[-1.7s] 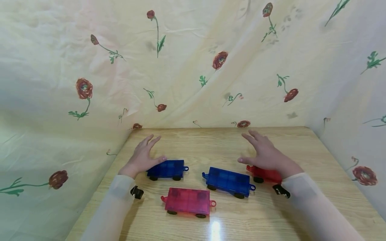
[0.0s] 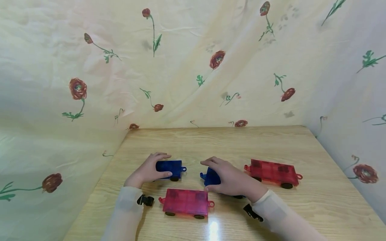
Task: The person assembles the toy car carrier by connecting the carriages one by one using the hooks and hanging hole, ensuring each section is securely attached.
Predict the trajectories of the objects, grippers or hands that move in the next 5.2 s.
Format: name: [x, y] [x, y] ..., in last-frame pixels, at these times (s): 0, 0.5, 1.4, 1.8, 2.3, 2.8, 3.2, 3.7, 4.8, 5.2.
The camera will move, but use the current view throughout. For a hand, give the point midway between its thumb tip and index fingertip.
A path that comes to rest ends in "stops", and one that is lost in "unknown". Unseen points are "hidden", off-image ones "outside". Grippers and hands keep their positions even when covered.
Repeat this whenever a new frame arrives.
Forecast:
blue toy train carriage: [164, 169] [163, 170] [162, 170] [159, 169] [155, 167] [149, 167] [147, 168] [149, 170] [150, 173] [150, 174]
pinkish-red toy train carriage: [186, 202] [186, 202] [185, 203] [185, 202] [186, 199] [187, 194] [188, 191] [190, 188] stops
left hand: [178, 164] [178, 168] [177, 170] [174, 168] [168, 166] [163, 166] [161, 167] [162, 169] [165, 173] [164, 173]
right hand: [207, 175] [201, 190] [198, 208] [198, 208] [198, 204] [199, 201] [199, 197] [199, 193] [201, 191] [200, 190]

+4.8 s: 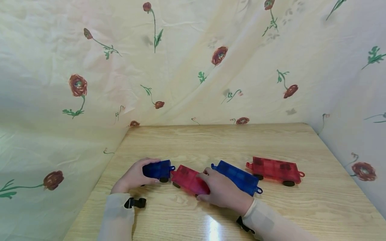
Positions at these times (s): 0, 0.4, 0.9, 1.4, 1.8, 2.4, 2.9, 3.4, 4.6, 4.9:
blue toy train carriage: [152, 171] [151, 171] [152, 172] [150, 171] [151, 173] [148, 173] [146, 174] stops
left hand: [166, 170] [166, 171] [166, 172] [165, 171] [165, 173] [162, 174] [159, 175] [157, 175] [190, 170] [201, 178]
right hand: [202, 188] [202, 187] [203, 187] [203, 187] [203, 188] [204, 188] [207, 184] [219, 178] [238, 174] [238, 176]

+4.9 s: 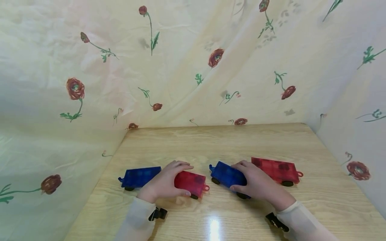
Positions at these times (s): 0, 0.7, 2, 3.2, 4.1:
blue toy train carriage: [142, 177] [142, 177] [136, 178] [131, 179] [129, 179]
pinkish-red toy train carriage: [185, 182] [184, 183] [179, 179] [173, 176] [172, 174]
blue toy train carriage: [233, 179] [233, 179] [231, 180] [227, 181] [219, 180]
left hand: [199, 180] [201, 186] [196, 180] [190, 176] [189, 174]
right hand: [236, 177] [236, 178] [234, 179] [231, 182] [223, 180]

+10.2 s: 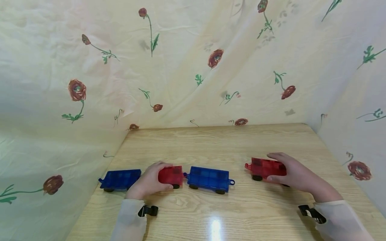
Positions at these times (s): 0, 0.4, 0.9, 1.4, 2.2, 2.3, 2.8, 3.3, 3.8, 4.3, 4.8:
red toy train carriage: [274, 171] [274, 171] [273, 171] [271, 171] [268, 172] [268, 172] [267, 172] [266, 173] [264, 174] [261, 175] [260, 176]
left hand: [179, 175] [178, 175] [179, 174] [192, 170] [209, 175] [211, 175] [218, 180] [217, 180] [216, 181] [216, 180] [214, 178]
right hand: [272, 167] [272, 170] [271, 170] [270, 169] [267, 170] [267, 170] [265, 170] [265, 171] [263, 172] [260, 174] [258, 175]

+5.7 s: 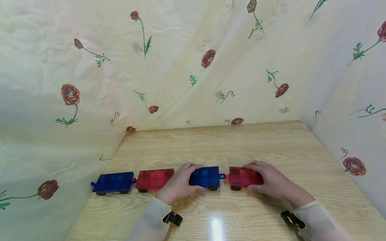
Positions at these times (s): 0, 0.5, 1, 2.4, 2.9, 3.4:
pinkish-red toy train carriage: [155, 179] [155, 179] [155, 179] [155, 179] [158, 179] [163, 179]
blue toy train carriage: [199, 177] [199, 177] [200, 177] [199, 179] [203, 179] [209, 179]
red toy train carriage: [251, 178] [249, 179] [249, 179] [250, 179] [253, 179] [260, 178]
left hand: [211, 177] [211, 177] [211, 177] [210, 179] [209, 178] [194, 177]
right hand: [250, 177] [249, 179] [248, 180] [249, 179] [252, 179] [259, 178]

